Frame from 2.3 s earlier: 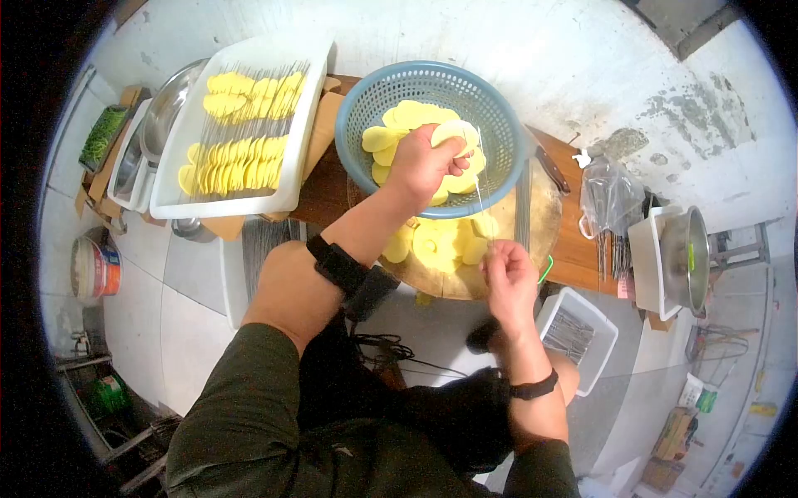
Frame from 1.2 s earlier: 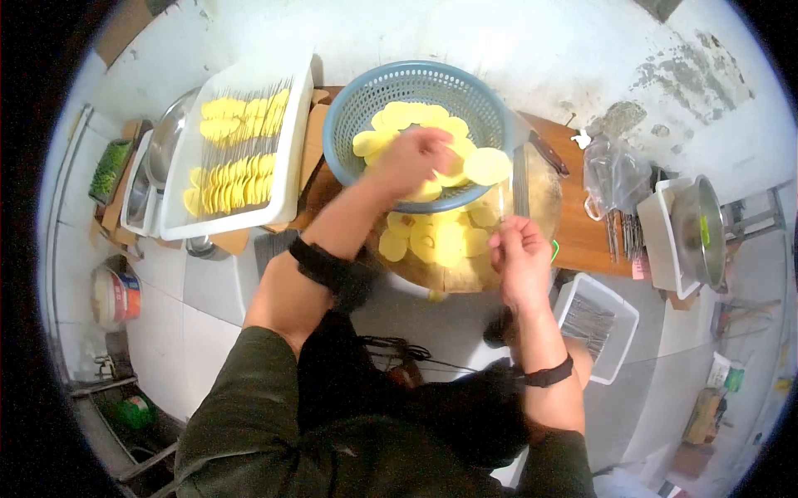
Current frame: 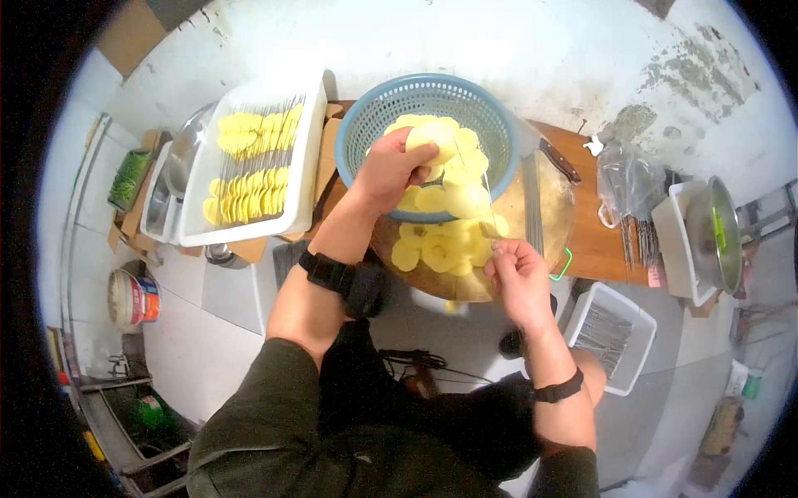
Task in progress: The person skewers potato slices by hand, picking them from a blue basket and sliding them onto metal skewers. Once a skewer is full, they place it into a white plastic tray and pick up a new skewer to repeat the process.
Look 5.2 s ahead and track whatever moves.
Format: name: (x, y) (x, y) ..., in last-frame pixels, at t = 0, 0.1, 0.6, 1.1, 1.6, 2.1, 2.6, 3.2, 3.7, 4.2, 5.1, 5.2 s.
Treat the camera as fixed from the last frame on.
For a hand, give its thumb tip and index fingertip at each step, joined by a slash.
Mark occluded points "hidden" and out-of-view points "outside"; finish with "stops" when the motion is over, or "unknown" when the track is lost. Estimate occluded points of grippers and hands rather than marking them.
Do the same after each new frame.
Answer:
pair of metal skewers: (481, 214) (478, 215) (479, 215) (481, 220) (477, 220) (476, 217) (476, 214) (478, 214) (478, 207) (475, 204) (481, 196) (486, 195)
potato slice: (468, 200) (464, 203) (463, 203) (464, 206) (460, 207) (459, 202) (460, 199) (459, 198) (459, 188) (458, 183) (467, 186) (472, 185)
potato slice: (431, 142) (429, 139) (421, 127) (427, 132) (425, 134) (430, 141) (431, 140) (433, 140) (439, 144) (437, 147) (456, 148) (461, 148)
left hand: (436, 144)/(440, 142) (433, 137)/(437, 137) (427, 129)/(428, 123) (435, 135)/(434, 129) (432, 135)/(434, 128) (439, 142)/(442, 135) (445, 137)/(445, 132) (447, 139)/(445, 136) (453, 144)/(452, 134) (451, 149)/(453, 138) (461, 153)/(458, 147) (462, 155)/(444, 142)
right hand: (497, 247)/(492, 249) (494, 248)/(489, 251) (491, 249)/(488, 251) (492, 255)/(489, 255) (487, 254)/(484, 253) (484, 251)/(480, 251) (485, 247)/(480, 249) (484, 245)/(479, 247) (484, 236)/(480, 238) (478, 231)/(473, 233) (483, 219)/(478, 222) (486, 219)/(481, 220)

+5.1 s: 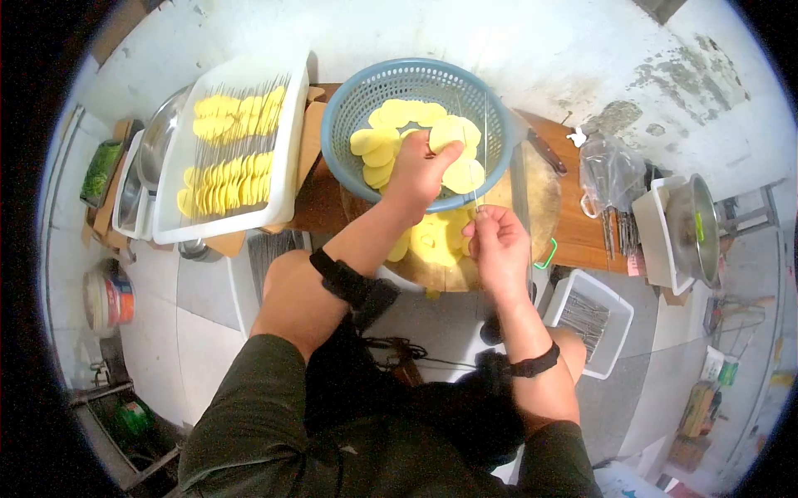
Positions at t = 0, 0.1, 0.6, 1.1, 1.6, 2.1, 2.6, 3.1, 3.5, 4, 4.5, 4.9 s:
pair of metal skewers: (479, 187) (484, 186) (473, 183) (455, 179) (447, 180) (444, 180) (445, 182) (443, 182) (446, 178) stops
potato slice: (464, 176) (469, 175) (474, 175) (450, 146) (434, 130) (430, 126) (435, 128) (438, 130) (445, 139) (443, 138) (447, 149) (452, 150)
potato slice: (454, 137) (458, 136) (469, 139) (440, 110) (414, 97) (413, 93) (420, 94) (421, 93) (433, 102) (426, 100) (435, 108) (439, 110)
left hand: (459, 142)/(454, 135) (461, 144)/(440, 130) (460, 158)/(467, 157) (433, 131)/(438, 128) (424, 110)/(431, 103) (422, 108)/(428, 101) (428, 109)/(432, 102) (431, 110)/(430, 102) (438, 119)/(438, 114) (435, 115)/(443, 108) (442, 126)/(450, 118) (446, 129)/(454, 115)
right hand: (480, 210)/(475, 213) (483, 210)/(478, 210) (476, 215)/(474, 212) (477, 225)/(477, 222) (478, 244)/(477, 231) (477, 253)/(476, 240) (477, 254)/(474, 243) (470, 252)/(471, 242) (469, 249)/(469, 239) (469, 245)/(470, 234) (467, 239)/(467, 229) (467, 238)/(468, 228)

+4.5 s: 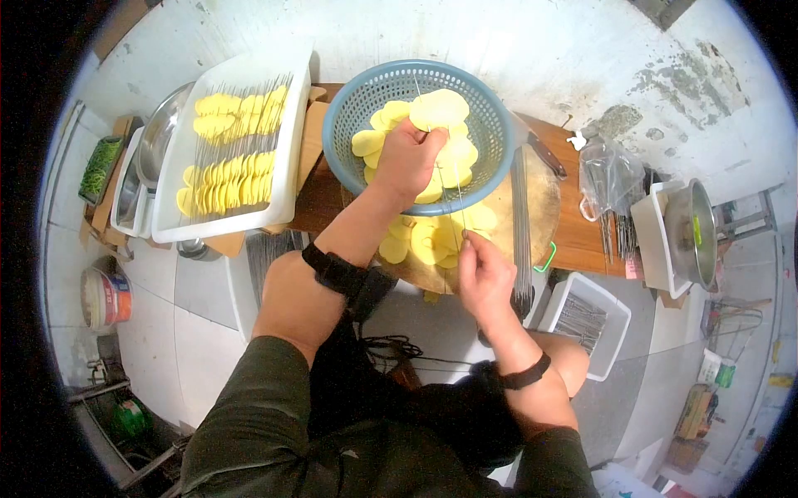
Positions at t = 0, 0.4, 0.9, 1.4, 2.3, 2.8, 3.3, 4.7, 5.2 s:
pair of metal skewers: (451, 179) (451, 180) (447, 184) (446, 186) (453, 180) (256, 55) (219, 105) hidden hidden
potato slice: (450, 152) (454, 153) (451, 170) (448, 180) (463, 185) (269, 52) (221, 108) hidden hidden
potato slice: (439, 111) (442, 113) (442, 132) (446, 145) (458, 148) (265, 18) (222, 89) hidden hidden
pair of metal skewers: hidden hidden hidden hidden hidden hidden hidden (532, 224) (488, 207)
potato slice: hidden hidden hidden hidden hidden hidden hidden (425, 142) (454, 140)
left hand: (445, 129)/(453, 121) (450, 132)/(457, 118) (430, 112)/(438, 119) (442, 128)/(441, 132) (453, 149)/(452, 159) (262, 33)/(257, 40) (217, 96)/(210, 97) (424, 144)/(420, 133) (456, 135)/(462, 134)
right hand: (469, 242)/(469, 232) (468, 241)/(469, 230) (466, 235)/(465, 224) (461, 229)/(461, 217) (469, 222)/(464, 215) (498, 239)/(497, 228) (500, 229)/(500, 224) (545, 225)/(547, 227) (500, 242)/(495, 239)

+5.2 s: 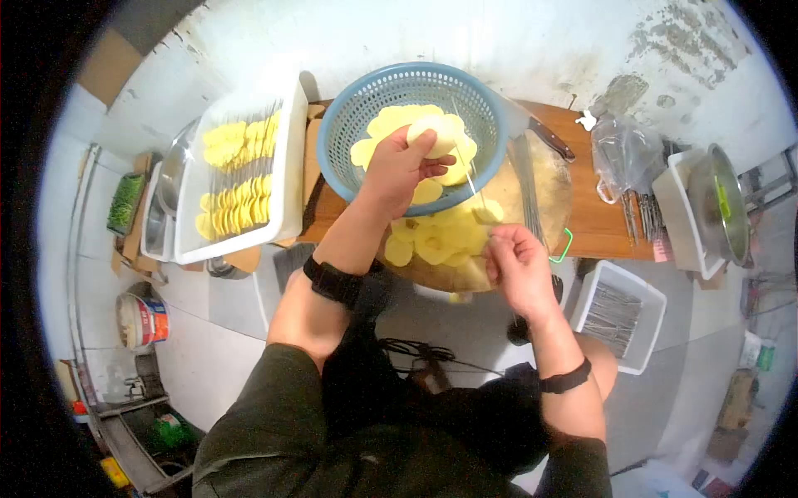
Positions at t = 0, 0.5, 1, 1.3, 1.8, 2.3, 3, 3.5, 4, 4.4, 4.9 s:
pair of metal skewers: (479, 199) (468, 198) (471, 198) (470, 200) (468, 202) (468, 198) (475, 200) (544, 192) (570, 175) (537, 185) (471, 200)
potato slice: (431, 136) (429, 134) (405, 119) (402, 115) (405, 117) (420, 126) (449, 156) (524, 151) (555, 139) (518, 146) (450, 177)
potato slice: hidden hidden hidden hidden hidden hidden hidden hidden (396, 125) (404, 95) (399, 117)
left hand: (431, 130)/(441, 129) (436, 132)/(438, 123) (406, 114)/(413, 111) (401, 111)/(410, 107) (407, 114)/(414, 112) (421, 123)/(419, 110) (448, 156)/(447, 142) (396, 110)/(392, 106) (405, 116)/(399, 108) (406, 95)/(411, 96) (399, 117)/(406, 110)
right hand: (495, 235)/(490, 232) (479, 230)/(477, 226) (490, 231)/(489, 230) (488, 235)/(487, 235) (482, 240)/(482, 240) (479, 236)/(476, 239) (479, 237)/(476, 238) (539, 218)/(536, 217) (567, 207)/(564, 209) (538, 215)/(535, 213) (481, 236)/(479, 236)

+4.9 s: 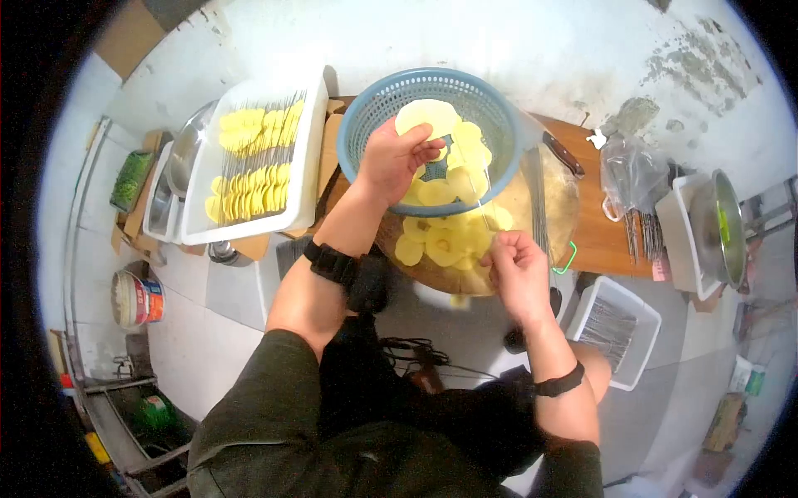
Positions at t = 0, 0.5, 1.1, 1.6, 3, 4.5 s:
potato slice: (469, 182) (461, 188) (464, 190) (463, 185) (469, 177) (457, 168)
potato slice: (426, 120) (421, 116) (422, 119) (429, 132) (448, 138) hidden
left hand: (427, 119)/(434, 114) (424, 114)/(430, 110) (429, 118)/(431, 114) (438, 128)/(438, 122) (449, 132)/(445, 121) unknown
right hand: (494, 241)/(492, 240) (490, 242)/(489, 244) (492, 247)/(489, 249) (489, 242)/(486, 244) (491, 239)/(487, 240) (480, 222)/(477, 225)

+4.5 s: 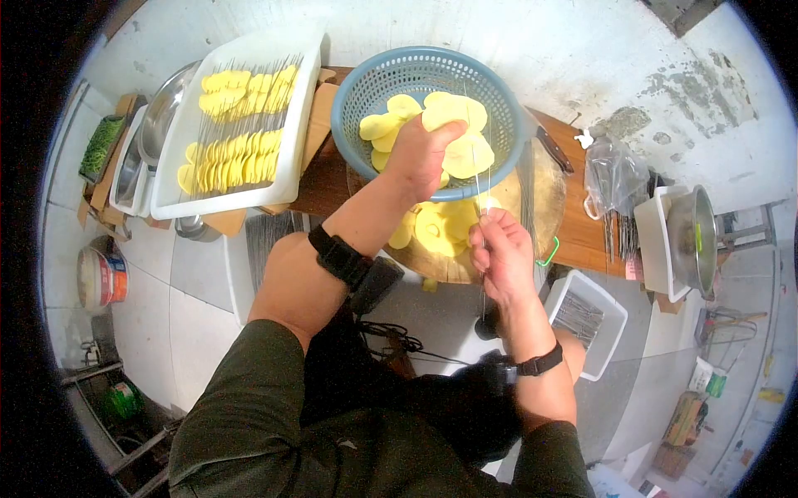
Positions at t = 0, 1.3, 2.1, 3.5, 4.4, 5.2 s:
pair of metal skewers: (483, 193) (469, 179) (456, 174) (461, 174) stops
potato slice: (466, 154) (462, 128) (441, 107) (455, 117) (463, 131) (466, 133)
potato slice: hidden (445, 94) (418, 73) (437, 82) (450, 93) (454, 95)
right hand: (485, 212)/(480, 214) (491, 220)/(490, 218) (482, 242)/(482, 226) (477, 240)/(478, 225) (483, 233)/(481, 222) (485, 234)/(479, 227)

